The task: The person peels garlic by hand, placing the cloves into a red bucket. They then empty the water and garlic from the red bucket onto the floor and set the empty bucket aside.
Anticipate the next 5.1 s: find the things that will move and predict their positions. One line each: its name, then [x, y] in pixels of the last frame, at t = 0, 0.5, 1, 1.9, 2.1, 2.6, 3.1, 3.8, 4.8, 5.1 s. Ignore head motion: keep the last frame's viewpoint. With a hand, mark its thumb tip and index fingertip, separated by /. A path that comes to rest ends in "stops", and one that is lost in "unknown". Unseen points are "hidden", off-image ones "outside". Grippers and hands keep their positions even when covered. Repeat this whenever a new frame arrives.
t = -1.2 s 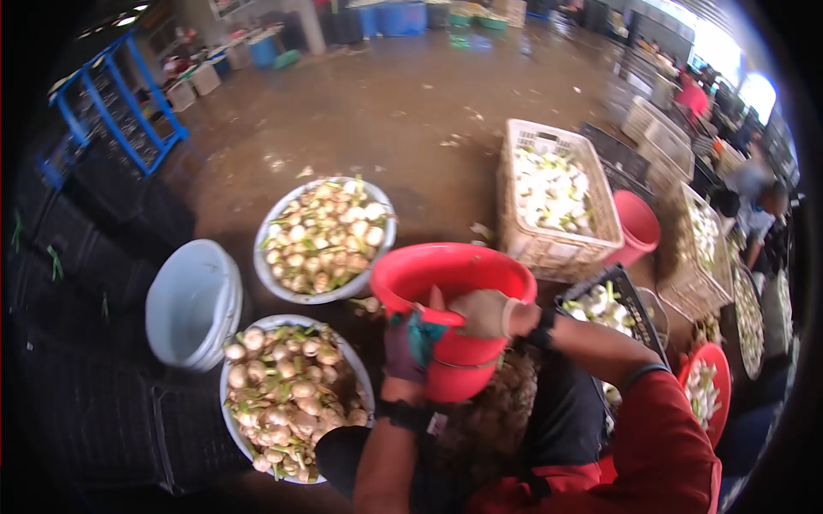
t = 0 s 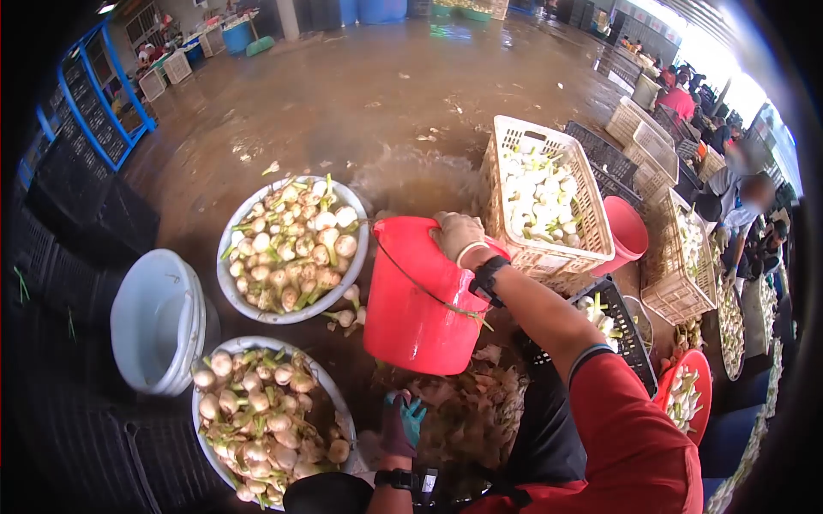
red plastic bucket: [428, 296] [431, 295] [431, 319] [413, 356] [422, 317] [420, 189] [396, 266] [295, 219] [139, 329] [139, 329]
left hand: [399, 395]/[400, 388] [419, 378]/[414, 359] [410, 395]/[405, 383] [451, 481]/[415, 450] [394, 462]/[365, 432] [410, 437]/[400, 413] [423, 438]/[414, 414] [458, 460]/[442, 429] [419, 505]/[398, 472] [432, 497]/[420, 462]
right hand: [434, 230]/[442, 224] [439, 227]/[448, 225] [470, 247]/[480, 248] [482, 274]/[481, 275] [493, 248]/[490, 243] [470, 203]/[483, 185] [486, 338]/[470, 329] [343, 255]/[331, 232] [186, 349]/[182, 341] [366, 368]/[367, 364]

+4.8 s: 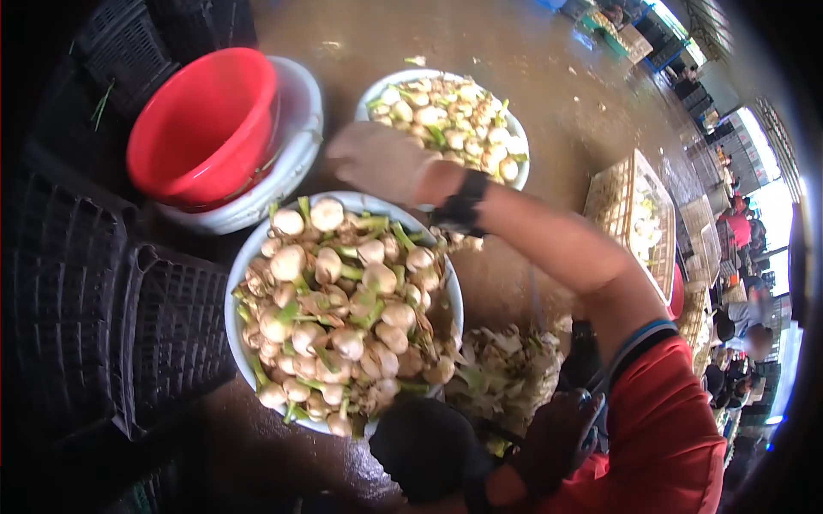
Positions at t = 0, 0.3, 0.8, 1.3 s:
left hand: [589, 432]/[596, 393] [596, 425]/[605, 388] [593, 366]/[584, 320] [542, 319]/[526, 279]
right hand: [349, 168]/[342, 156] [502, 291]/[499, 288] [474, 252]/[463, 238] [451, 217]/[447, 209]

